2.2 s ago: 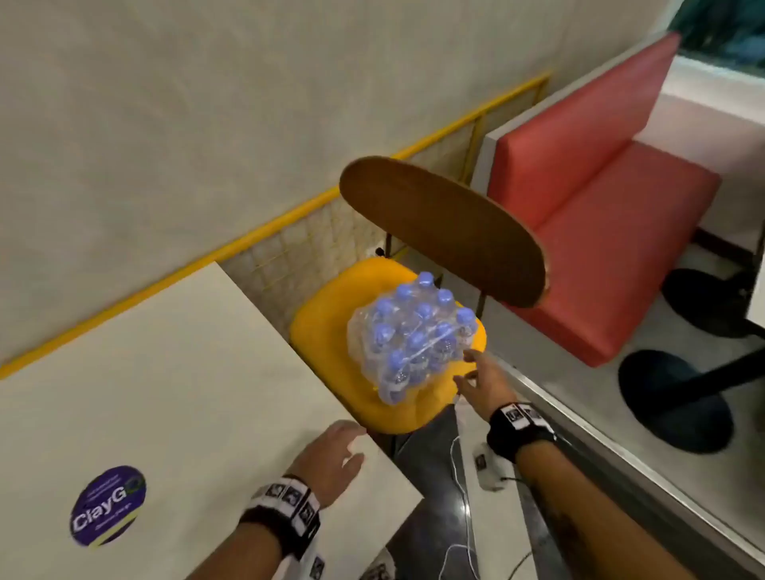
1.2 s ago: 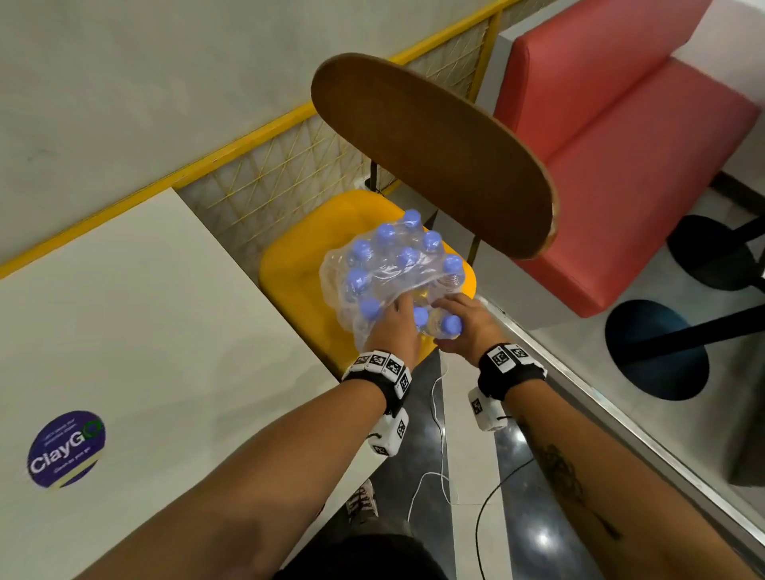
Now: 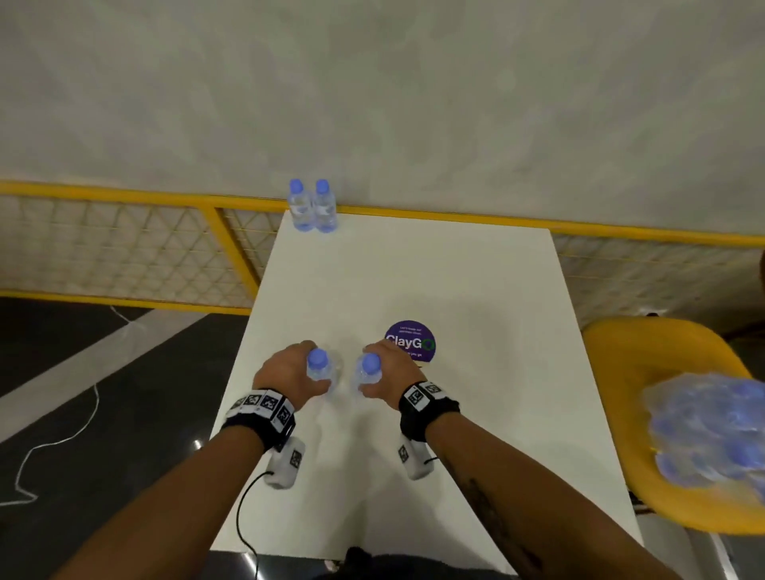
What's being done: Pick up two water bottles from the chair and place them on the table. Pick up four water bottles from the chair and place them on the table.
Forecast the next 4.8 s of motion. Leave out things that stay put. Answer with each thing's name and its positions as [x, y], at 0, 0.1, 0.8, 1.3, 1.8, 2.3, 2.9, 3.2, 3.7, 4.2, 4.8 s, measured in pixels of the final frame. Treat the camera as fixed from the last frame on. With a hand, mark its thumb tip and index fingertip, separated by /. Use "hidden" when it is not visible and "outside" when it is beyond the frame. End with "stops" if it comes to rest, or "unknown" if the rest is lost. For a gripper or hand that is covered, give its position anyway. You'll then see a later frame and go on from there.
small water bottle with blue cap: [320, 368] [309, 362] [307, 353] stops
small water bottle with blue cap: [368, 372] [350, 366] [340, 355] stops
small water bottle with blue cap: [706, 458] [706, 458] [706, 458] [706, 458] [706, 458] [711, 455] [735, 461] [744, 505] [493, 430] [317, 406] [297, 383]
small water bottle with blue cap: outside outside outside outside outside outside outside outside [535, 450] [366, 408] [335, 386]
left hand: [335, 380]/[317, 366] [322, 376]/[307, 358] [319, 372]/[305, 342] [499, 422]/[497, 413] [754, 552]/[732, 485] [761, 505]/[718, 487] outside/[733, 482] outside/[739, 509] [511, 456]/[492, 432] [337, 424]/[318, 404] [313, 399]/[302, 379]
right hand: [359, 395]/[363, 365] [343, 388]/[347, 359] [327, 374]/[340, 337] [550, 425]/[552, 417] outside outside outside outside [531, 476]/[538, 435] [360, 433]/[365, 403] [327, 404]/[336, 387]

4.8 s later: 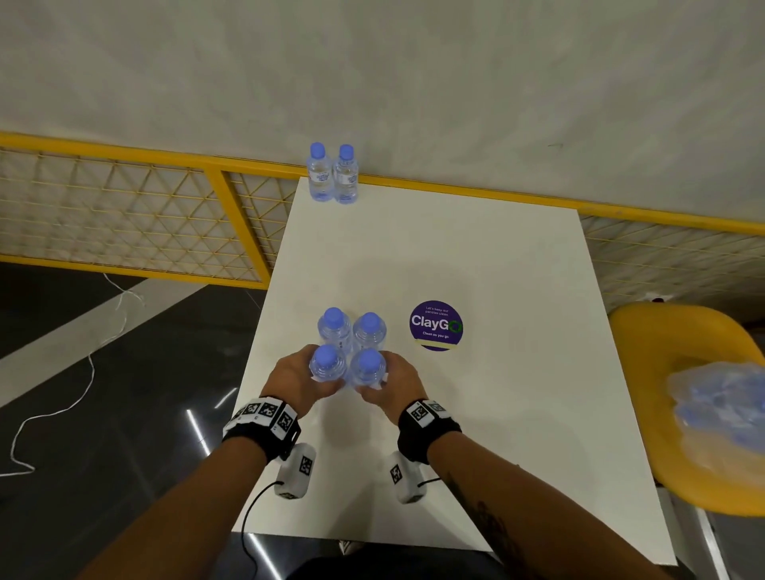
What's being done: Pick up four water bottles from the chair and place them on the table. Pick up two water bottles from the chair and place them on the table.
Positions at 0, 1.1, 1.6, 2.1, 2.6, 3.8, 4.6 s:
small water bottle with blue cap: [367, 368] [418, 370] stops
small water bottle with blue cap: [763, 410] [763, 410] [763, 410] [762, 411] outside [420, 336] [407, 334]
small water bottle with blue cap: outside outside outside outside outside [427, 384] [405, 372]
left hand: [347, 382]/[332, 360] [508, 443]/[493, 434] outside outside/[754, 455] outside [422, 351]/[410, 339] [404, 340]/[394, 336]
right hand: [360, 387]/[368, 369] [544, 443]/[544, 433] outside outside outside [419, 407]/[421, 368] [396, 391]/[409, 365]

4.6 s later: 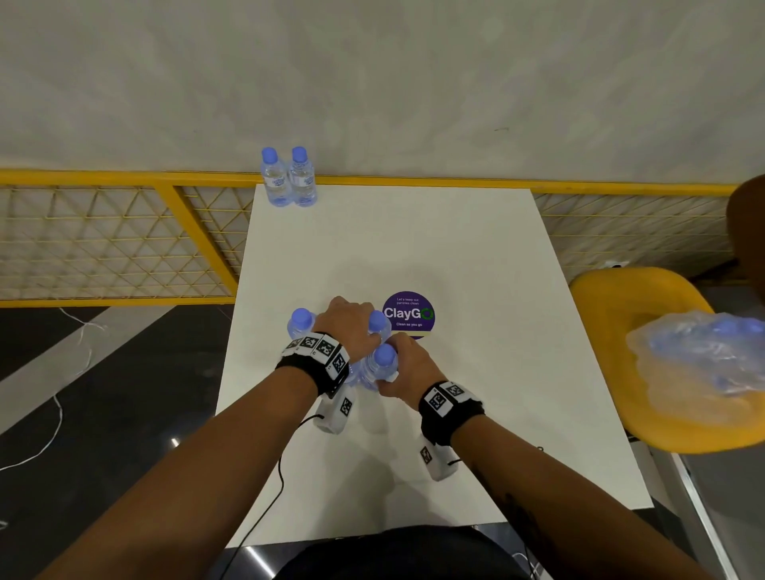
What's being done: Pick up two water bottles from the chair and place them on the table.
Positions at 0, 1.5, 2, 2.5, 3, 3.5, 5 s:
small water bottle with blue cap: [378, 326] hidden hidden hidden hidden [403, 322] hidden
small water bottle with blue cap: [715, 331] [715, 331] [718, 336] [729, 376] [710, 400] [497, 328] [409, 327]
small water bottle with blue cap: outside outside outside [763, 383] outside [560, 378] [417, 361]
left hand: [376, 332]/[367, 330] [755, 439]/[735, 414] [720, 365]/[719, 372] [745, 394]/[731, 366] [730, 430]/[707, 390] [513, 348]/[493, 326] [409, 340]/[407, 326]
right hand: [374, 384]/[384, 356] [753, 414]/outside [743, 380]/[750, 379] [736, 388]/[760, 369] [750, 449]/outside [542, 397]/[552, 374] [407, 377]/[414, 352]

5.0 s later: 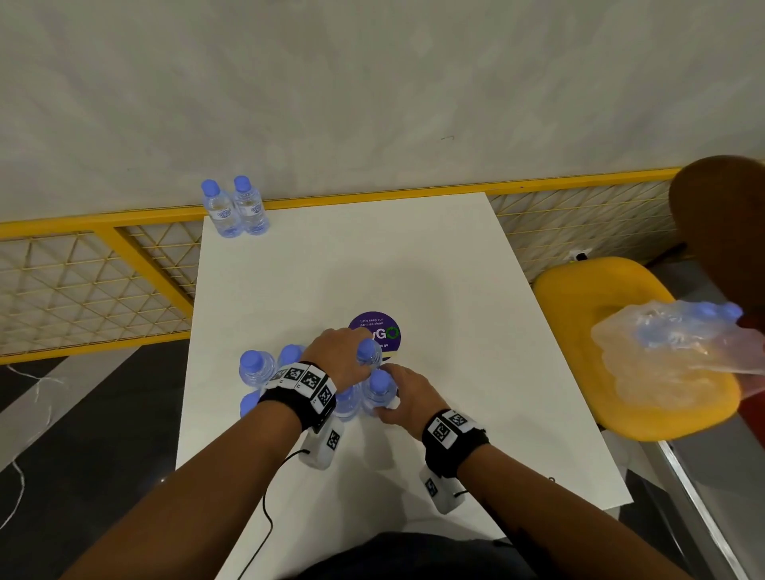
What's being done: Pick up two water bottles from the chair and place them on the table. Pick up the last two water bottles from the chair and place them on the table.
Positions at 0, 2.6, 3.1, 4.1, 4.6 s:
small water bottle with blue cap: [681, 321] [671, 349] [686, 418] [428, 345] [405, 353]
small water bottle with blue cap: [717, 317] [714, 338] [737, 410] [452, 392] [419, 383]
left hand: [370, 368]/[367, 353] [715, 356]/[717, 367] [745, 433]/[716, 410] [437, 365]/[433, 341] [405, 370]/[408, 342]
right hand: [371, 407]/[377, 379] [690, 352]/[691, 347] [716, 413]/[727, 396] [442, 417]/[458, 389] [411, 398]/[421, 375]

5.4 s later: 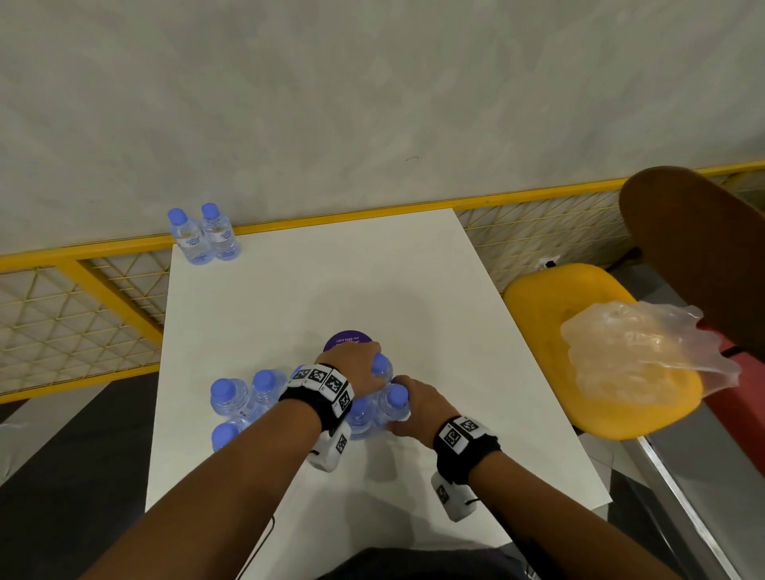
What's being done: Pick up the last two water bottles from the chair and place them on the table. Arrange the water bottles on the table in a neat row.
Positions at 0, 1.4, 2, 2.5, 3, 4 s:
small water bottle with blue cap: [232, 398] [193, 355] [186, 264] [187, 258] [185, 256] [173, 254]
small water bottle with blue cap: [228, 437] [202, 392] [218, 259] [217, 253] stops
small water bottle with blue cap: [393, 403] [364, 366] stops
left hand: [385, 378]/[377, 369] [179, 357]/[186, 340] [179, 248]/[180, 240] [181, 243]/[184, 238] [176, 245]/[182, 234] [269, 385]/[278, 374]
right hand: [380, 424]/[387, 403] [207, 375]/[203, 366] [215, 245]/[210, 240] [214, 237]/[210, 230] [211, 241]/[209, 234] [266, 399]/[263, 384]

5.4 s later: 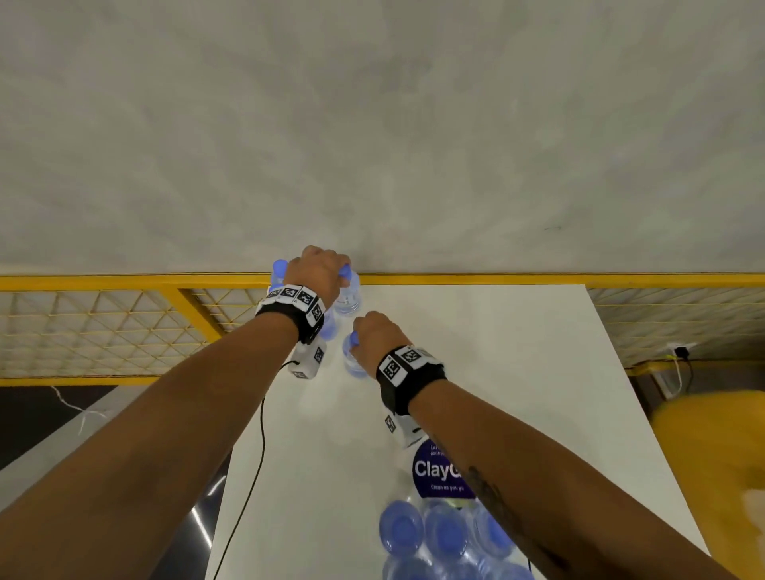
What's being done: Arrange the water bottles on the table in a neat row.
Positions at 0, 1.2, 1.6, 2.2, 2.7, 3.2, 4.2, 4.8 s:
small water bottle with blue cap: [355, 354] [343, 318] [348, 318] [348, 318] [348, 318] [348, 318] hidden hidden
small water bottle with blue cap: [402, 527] [402, 527] [402, 527] [405, 520] [407, 514] [396, 376] [376, 283] [375, 283]
small water bottle with blue cap: [409, 570] [409, 570] [409, 570] [403, 574] [398, 570] [394, 450] [375, 326] [375, 322]
left hand: [340, 276]/[341, 273] [341, 281]/[342, 276] [333, 304]/[337, 284] [411, 534]/[413, 512] [392, 538]/[405, 516] [391, 370]/[397, 350] [374, 282]/[375, 275] [369, 282]/[376, 278]
right hand: [352, 339]/[361, 334] [344, 305]/[349, 294] [367, 377]/[371, 349] outside outside [411, 457]/[407, 446] [381, 311]/[381, 292] [378, 304]/[376, 289]

